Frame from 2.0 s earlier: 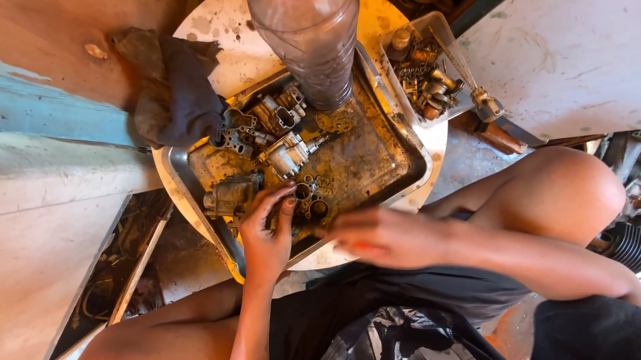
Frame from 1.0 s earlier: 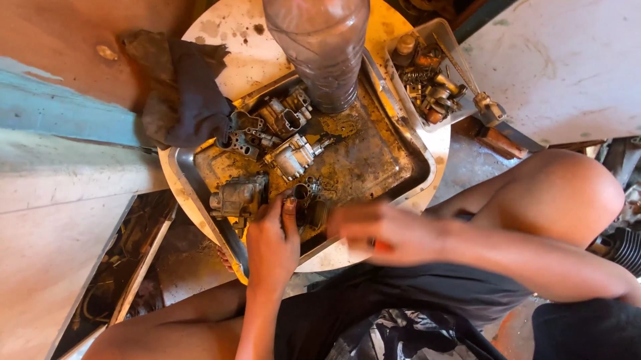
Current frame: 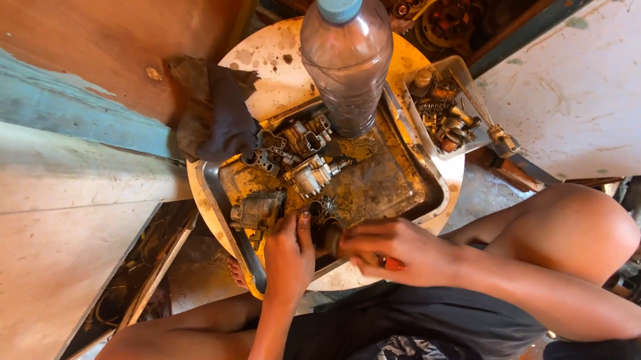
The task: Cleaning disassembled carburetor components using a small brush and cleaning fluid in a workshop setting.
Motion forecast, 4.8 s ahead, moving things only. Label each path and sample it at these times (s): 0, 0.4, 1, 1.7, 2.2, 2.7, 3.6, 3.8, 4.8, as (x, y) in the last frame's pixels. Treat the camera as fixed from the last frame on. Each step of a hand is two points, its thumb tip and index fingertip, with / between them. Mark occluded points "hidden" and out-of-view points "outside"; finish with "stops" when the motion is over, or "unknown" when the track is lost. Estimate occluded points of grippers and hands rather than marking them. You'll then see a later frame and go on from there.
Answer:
small brush with orange-red handle: (361, 250) (361, 242) (360, 254) (361, 253) (351, 252) (360, 235) (356, 234) (358, 218) (356, 208)
dark carburetor part with round bores: (320, 220) (320, 220) (320, 222) (320, 223) (317, 221) (316, 219) (319, 227) (318, 227) (309, 226)
left hand: (303, 217)/(308, 215) (304, 215)/(307, 212) (304, 215)/(306, 210) (302, 215)/(304, 212) (298, 212)/(305, 211) (303, 217)/(307, 215) (308, 225)/(308, 226) (317, 232)/(308, 217) (321, 230)/(310, 216)
right hand: (348, 264)/(338, 259) (354, 249)/(342, 250) (349, 261)/(356, 261) (350, 265)/(341, 267) (348, 259)/(334, 249) (351, 245)/(341, 245) (349, 242)/(346, 228) (355, 226)/(365, 208) unknown

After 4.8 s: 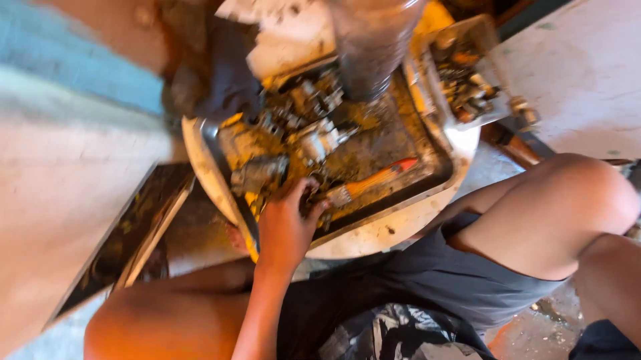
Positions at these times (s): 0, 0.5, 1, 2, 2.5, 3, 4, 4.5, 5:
small brush with orange-red handle: (368, 182) (368, 182) (368, 182) (381, 187) (374, 219) (370, 229) (370, 205) (366, 228) (364, 240)
left hand: (327, 203)/(316, 189) (331, 203)/(317, 188) (330, 202)/(317, 187) (317, 197)/(317, 190) (314, 203)/(315, 196) (306, 205)/(313, 188) stops

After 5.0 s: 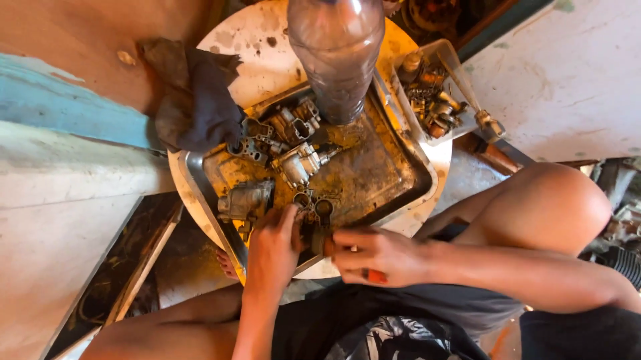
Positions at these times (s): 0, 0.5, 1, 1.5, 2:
small brush with orange-red handle: (348, 256) (355, 237) (357, 232) (352, 258) (361, 233)
left hand: (292, 222)/(298, 210) (298, 220)/(304, 213) (306, 216)/(303, 220) (310, 214)/(302, 226) (309, 216)/(301, 221)
right hand: (338, 273)/(348, 265) (350, 256)/(358, 256) (346, 250)/(359, 253) (346, 269)/(354, 268) (350, 247)/(366, 251)

